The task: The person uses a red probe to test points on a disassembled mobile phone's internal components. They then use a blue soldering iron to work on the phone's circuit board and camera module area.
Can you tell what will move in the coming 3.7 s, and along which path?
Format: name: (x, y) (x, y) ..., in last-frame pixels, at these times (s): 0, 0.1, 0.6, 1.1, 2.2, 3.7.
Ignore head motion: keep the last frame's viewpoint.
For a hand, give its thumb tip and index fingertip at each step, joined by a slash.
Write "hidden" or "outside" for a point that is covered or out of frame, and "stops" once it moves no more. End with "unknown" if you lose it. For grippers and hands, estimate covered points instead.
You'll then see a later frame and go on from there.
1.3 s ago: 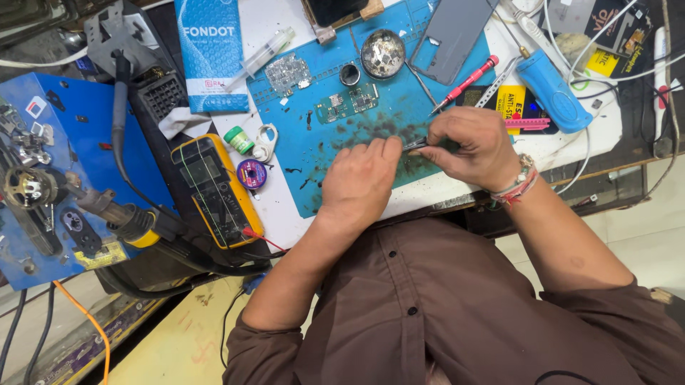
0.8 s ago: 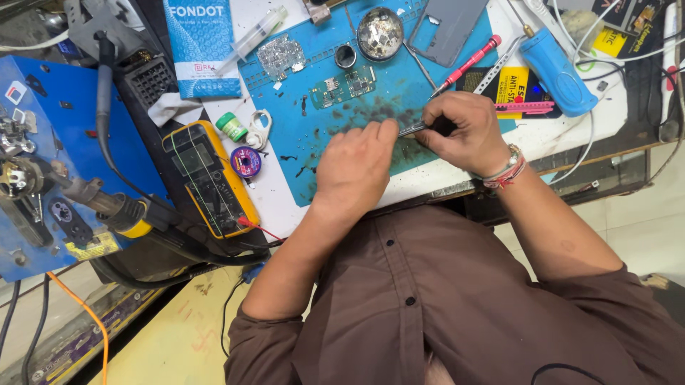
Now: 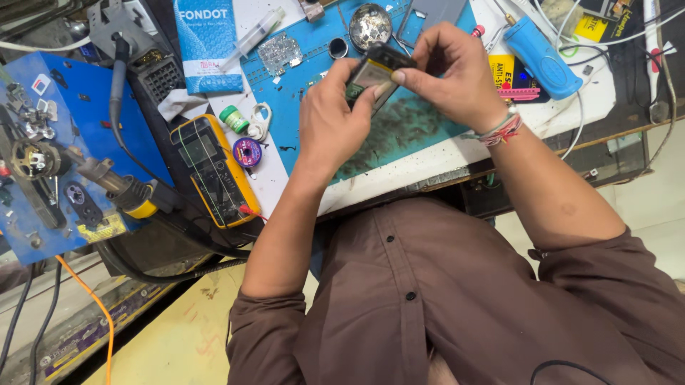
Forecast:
opened black smartphone with exposed battery: (369, 82) (366, 82) (352, 79) (345, 70) (335, 69) (383, 107)
left hand: (373, 90)/(362, 71) (375, 79)/(363, 64) (357, 61)/(352, 53) (349, 49)/(344, 42) (336, 50)/(328, 40) (389, 110)/(375, 88)
right hand: (400, 77)/(419, 63) (395, 67)/(413, 54) (373, 66)/(384, 72) (371, 74)/(379, 84) (365, 107)/(387, 110) (435, 106)/(439, 114)

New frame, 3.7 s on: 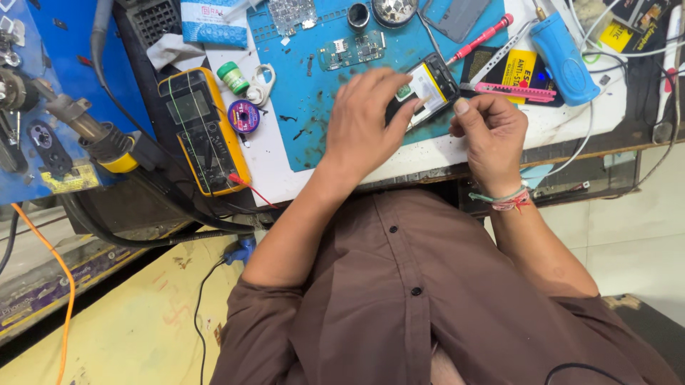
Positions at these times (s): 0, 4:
opened black smartphone with exposed battery: (411, 99) (392, 118)
left hand: (418, 104)/(407, 77) (380, 161)/(361, 135)
right hand: (461, 105)/(463, 113) (481, 8)/outside

